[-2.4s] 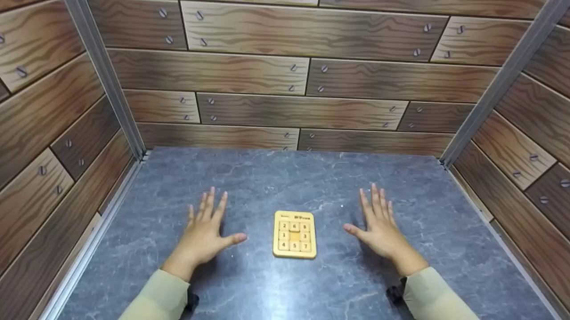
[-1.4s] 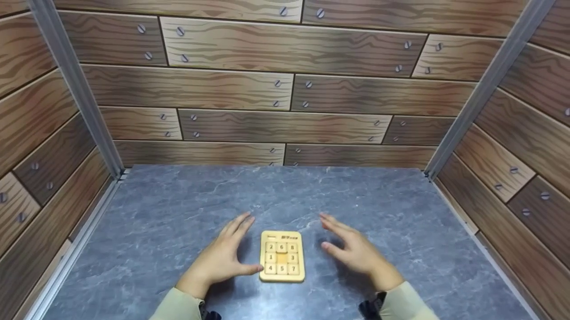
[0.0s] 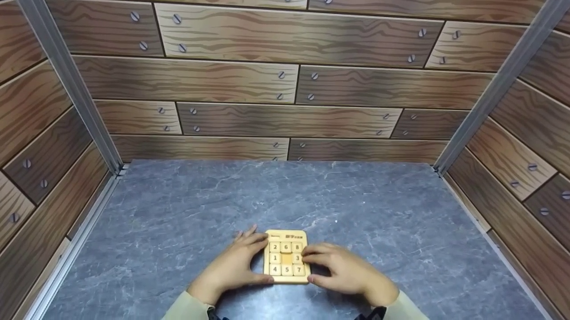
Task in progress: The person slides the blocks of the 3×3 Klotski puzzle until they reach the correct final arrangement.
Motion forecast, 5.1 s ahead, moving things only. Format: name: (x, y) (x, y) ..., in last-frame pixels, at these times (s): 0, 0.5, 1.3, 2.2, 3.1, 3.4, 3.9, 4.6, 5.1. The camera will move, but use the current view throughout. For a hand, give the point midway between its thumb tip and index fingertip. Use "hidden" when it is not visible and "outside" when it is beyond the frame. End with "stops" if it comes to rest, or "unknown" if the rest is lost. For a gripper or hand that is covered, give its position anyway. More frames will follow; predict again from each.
number 3 tile: (297, 259) (286, 258) (286, 259) (286, 259) (286, 259) (286, 259) (288, 259) (287, 249) (286, 248)
number 6 tile: (286, 247) (286, 247) (286, 247) (286, 247) (298, 247) (298, 247) hidden hidden hidden
number 8 tile: (297, 247) (297, 247) (298, 247) (298, 259) (298, 259) (298, 259) hidden hidden hidden
right hand: (311, 269) (299, 270) (307, 256) (304, 263) (306, 261) (306, 261) (299, 273) (297, 266) (297, 268)

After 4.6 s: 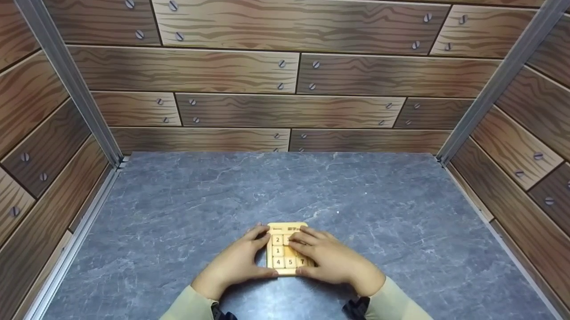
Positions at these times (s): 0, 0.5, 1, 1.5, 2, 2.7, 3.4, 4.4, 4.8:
number 4 tile: (278, 262) (278, 262) (278, 262) (278, 262) (278, 262) (278, 261) (290, 261) hidden hidden
number 5 tile: (290, 262) (290, 262) (290, 261) (290, 260) (290, 251) stops
right hand: (299, 257) (298, 259) (296, 273) (297, 281) (295, 276) (286, 280) (299, 278) (288, 267) (288, 273)

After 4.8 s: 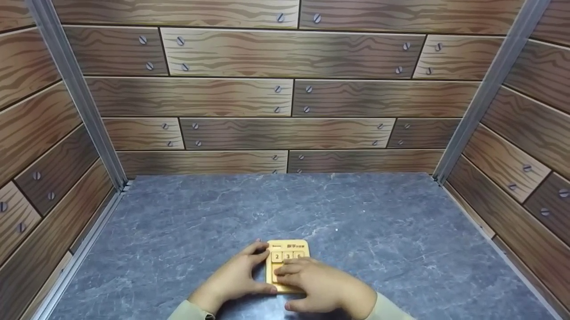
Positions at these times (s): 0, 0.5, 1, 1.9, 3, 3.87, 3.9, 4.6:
number 2 tile: (277, 257) (277, 257) (277, 258) (278, 269) stops
right hand: (287, 291) (285, 290) (288, 277) (288, 283) (293, 270) (288, 274) stops

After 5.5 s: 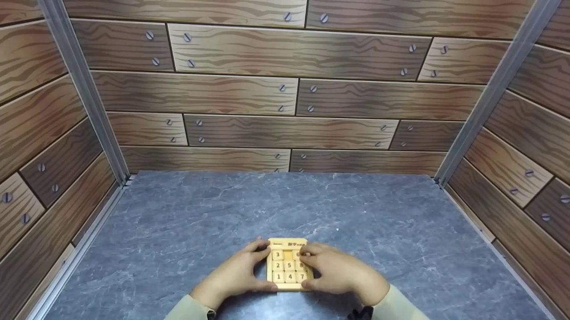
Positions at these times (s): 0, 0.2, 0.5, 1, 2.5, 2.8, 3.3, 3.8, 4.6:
number 7 tile: (302, 276) (302, 276) (302, 276) (302, 276) (302, 276) (301, 275) (299, 260) stops
right hand: (306, 271) (300, 273) (301, 272) (307, 280) (312, 294) (309, 294) (308, 280) (307, 279) (306, 292)

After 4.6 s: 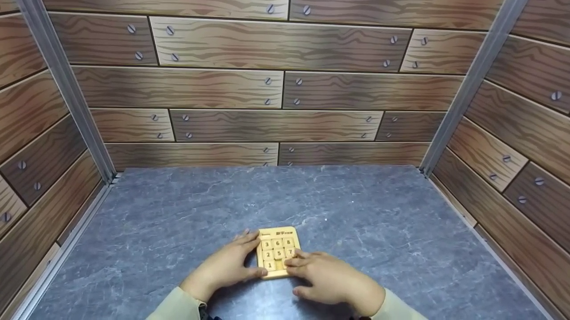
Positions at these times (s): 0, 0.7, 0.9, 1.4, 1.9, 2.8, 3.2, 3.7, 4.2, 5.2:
number 1 tile: (270, 265) (270, 265) (270, 265) (271, 267) (282, 267) hidden hidden hidden hidden hidden
number 2 tile: (268, 254) (268, 254) (268, 254) (268, 254) (268, 254) (268, 254) (272, 261) (273, 272) stops
number 3 tile: (266, 244) (266, 244) (266, 244) (266, 244) (266, 244) (266, 244) (266, 244) (266, 244) (266, 244) (271, 258)
right hand: (296, 281) (298, 280) (287, 283) (284, 288) (293, 284) (287, 282) (285, 280) (285, 290) (284, 284) (281, 273)

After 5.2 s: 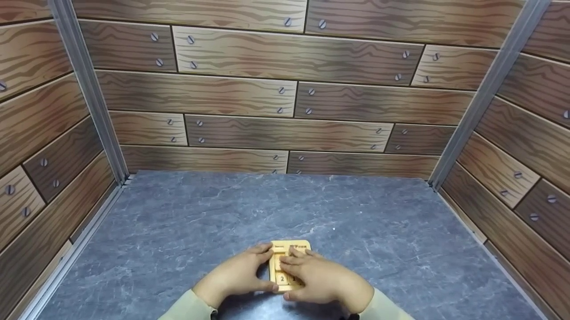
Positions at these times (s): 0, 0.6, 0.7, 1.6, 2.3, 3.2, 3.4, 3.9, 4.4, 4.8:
right hand: (288, 281) (290, 281) (291, 282) (292, 276) (294, 274) (299, 275) (296, 277) (303, 276) (314, 286) (312, 279)

